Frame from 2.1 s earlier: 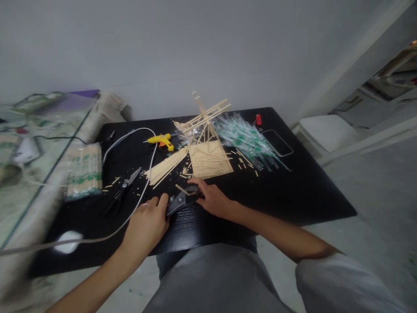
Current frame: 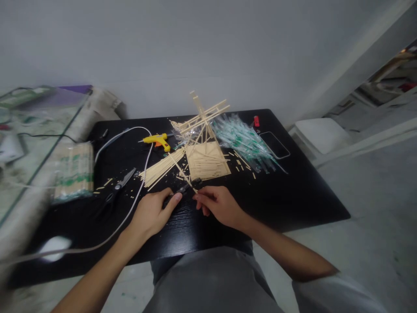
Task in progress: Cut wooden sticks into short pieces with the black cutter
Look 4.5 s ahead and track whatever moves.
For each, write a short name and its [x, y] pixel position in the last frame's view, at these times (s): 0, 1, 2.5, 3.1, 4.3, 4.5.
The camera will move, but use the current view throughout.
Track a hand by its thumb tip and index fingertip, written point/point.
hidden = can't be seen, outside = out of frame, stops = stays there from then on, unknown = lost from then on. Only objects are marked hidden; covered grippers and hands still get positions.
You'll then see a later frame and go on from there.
black cutter: [177, 194] [184, 197] [166, 174] [137, 171] [184, 172] [188, 177]
wooden stick: [187, 179] [193, 192] [192, 217] [182, 195] [204, 172] [198, 177]
left hand: [180, 193]/[172, 206] [181, 200]/[175, 209] [180, 185]/[175, 189] [168, 181]/[170, 181] [177, 179]/[179, 171] [177, 184]/[180, 174]
right hand: [193, 195]/[198, 206] [198, 211]/[195, 191] [193, 233]/[183, 216] [187, 213]/[185, 206] [198, 171]/[197, 177] [198, 174]/[198, 179]

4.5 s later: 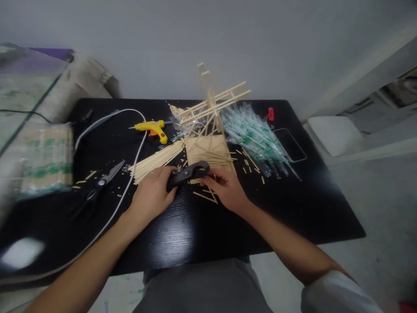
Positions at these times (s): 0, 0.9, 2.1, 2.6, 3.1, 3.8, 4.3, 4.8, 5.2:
black cutter: [187, 175] [189, 181] [190, 180] [187, 178] [181, 176] [139, 157] [164, 163] [174, 174] [177, 185]
wooden stick: [199, 180] hidden hidden hidden [195, 196] [184, 183] [192, 197] [192, 200] [192, 194]
short wooden stick piece: [213, 194] [215, 199] [214, 198] [214, 199] [214, 176] [214, 187] [203, 199] [197, 211] hidden
left hand: [173, 182]/[177, 171] [173, 188]/[173, 183] [174, 188]/[176, 178] [176, 186]/[175, 185] [189, 187]/[185, 197] [168, 170]/[166, 173] [183, 180]/[179, 184] [189, 188]/[184, 191] [189, 195]/[187, 192]
right hand: [200, 176]/[198, 181] [200, 181]/[202, 190] [200, 180]/[201, 191] [199, 180]/[199, 187] [201, 176]/[209, 174] [208, 174]/[200, 177] [194, 196]/[188, 188] [188, 205]/[191, 201] [186, 199]/[186, 197]

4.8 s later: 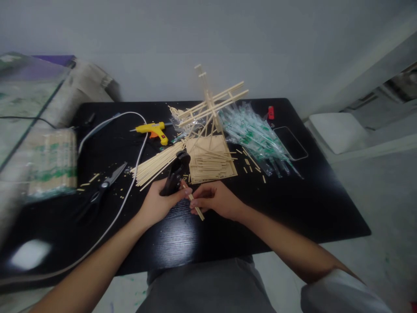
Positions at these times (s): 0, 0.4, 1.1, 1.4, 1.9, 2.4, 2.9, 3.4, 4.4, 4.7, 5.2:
black cutter: [175, 175] [178, 186] [170, 191] [170, 191] [170, 191] [157, 195] [171, 199] [173, 200] [173, 172] [184, 175] [183, 179]
wooden stick: [193, 201] [193, 194] [184, 194] [183, 194] [183, 194] [184, 194] hidden hidden [179, 164] [193, 168] [192, 174]
short wooden stick piece: [199, 211] hidden hidden hidden hidden hidden hidden hidden [212, 182] [209, 187] hidden
left hand: [190, 189]/[186, 191] [190, 196]/[188, 193] [185, 198]/[181, 195] [185, 199]/[181, 195] [187, 199]/[182, 195] [157, 203]/[156, 193] [155, 209]/[157, 193] [154, 210]/[156, 204] [171, 180]/[164, 172] [185, 179]/[174, 184] [183, 183]/[175, 188]
right hand: [190, 205]/[192, 201] [187, 200]/[187, 197] [185, 201]/[181, 190] [185, 201]/[182, 189] [186, 201]/[182, 189] [185, 202]/[183, 188] [188, 199]/[184, 189] [190, 198]/[184, 191] [215, 186]/[215, 184] [214, 187]/[214, 187] [195, 188]/[196, 188]

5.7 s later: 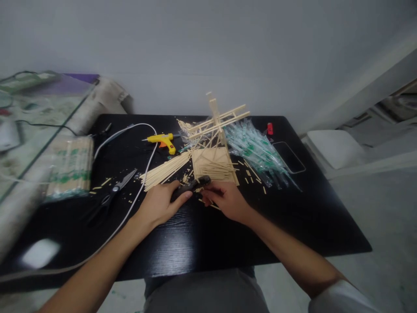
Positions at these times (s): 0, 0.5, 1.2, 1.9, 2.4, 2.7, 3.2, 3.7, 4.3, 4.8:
black cutter: [190, 187] [190, 196] [192, 195] [191, 196] [176, 176] [182, 182] [174, 170] [175, 174] [185, 188] [195, 209]
wooden stick: [198, 183] [197, 191] [206, 205] [208, 207] [204, 210] [203, 218] [203, 214] [204, 205] [204, 205] [204, 199]
left hand: [189, 191]/[179, 197] [190, 202]/[187, 200] [188, 198]/[180, 204] [189, 195]/[176, 204] [184, 182]/[182, 189] [193, 193]/[192, 197] [180, 179]/[178, 183] [182, 181]/[179, 187] [186, 192]/[185, 195] [201, 221]/[198, 184]
right hand: [200, 192]/[203, 199] [205, 205]/[204, 212] [204, 212]/[201, 186] [204, 211]/[196, 188] [199, 212]/[191, 191] [196, 218]/[189, 204] [197, 212]/[196, 201] [198, 199]/[196, 196] [199, 197]/[197, 191] [201, 195]/[203, 186]

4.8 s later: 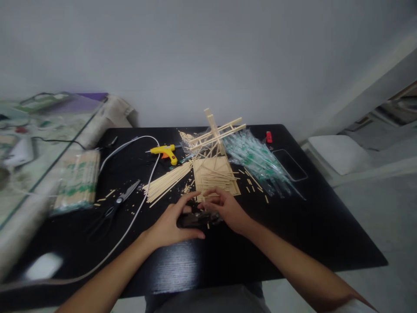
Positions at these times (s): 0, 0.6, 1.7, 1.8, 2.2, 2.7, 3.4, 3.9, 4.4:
black cutter: [197, 220] [203, 226] [180, 196] [180, 196] [181, 195] [182, 196] [181, 195] [175, 189] [168, 178]
wooden stick: [206, 210] [202, 208] [212, 210] [212, 210] [210, 213] [210, 200] hidden hidden hidden
short wooden stick piece: hidden hidden [208, 213] [208, 213] [208, 213] [208, 201] hidden hidden hidden
short wooden stick piece: hidden hidden [214, 208] [213, 209] [212, 212] [211, 199] hidden hidden hidden
left hand: [203, 233]/[200, 194] [200, 231]/[202, 197] [186, 198]/[184, 191] [186, 198]/[184, 191] [187, 198]/[184, 192] [187, 197]/[185, 195] [186, 197]/[184, 195] [183, 192]/[177, 205] [166, 185]/[162, 185]
right hand: [203, 206]/[205, 196] [200, 216]/[202, 203] [218, 214]/[213, 210] [218, 213]/[213, 208] [221, 214]/[216, 215] [222, 201]/[217, 204] [218, 181]/[217, 181] [190, 227]/[196, 230] [191, 227]/[207, 229]

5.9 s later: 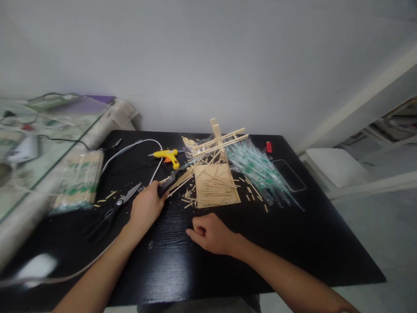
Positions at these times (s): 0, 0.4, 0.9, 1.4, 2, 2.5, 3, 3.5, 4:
black cutter: [167, 183] [155, 176] [176, 190] [164, 181] [182, 195] [183, 196] [187, 199] [189, 200] [193, 202]
long wooden stick: [177, 181] [175, 184] [193, 211] [207, 194] [205, 227] [208, 197] [210, 199] [209, 200] [209, 204]
left hand: [166, 191]/[161, 189] [175, 189]/[167, 191] [193, 214]/[182, 208] [184, 197]/[175, 198] [197, 213]/[188, 211] [183, 201]/[182, 199] [184, 205]/[184, 198] [184, 206]/[184, 203] [186, 209]/[186, 205]
right hand: [190, 233]/[205, 235] [189, 232]/[205, 235] [203, 205]/[199, 200] [214, 197]/[211, 194] [191, 219]/[191, 221] [206, 203]/[195, 193] [207, 203]/[197, 194] [207, 203]/[199, 196] [206, 202]/[205, 205]

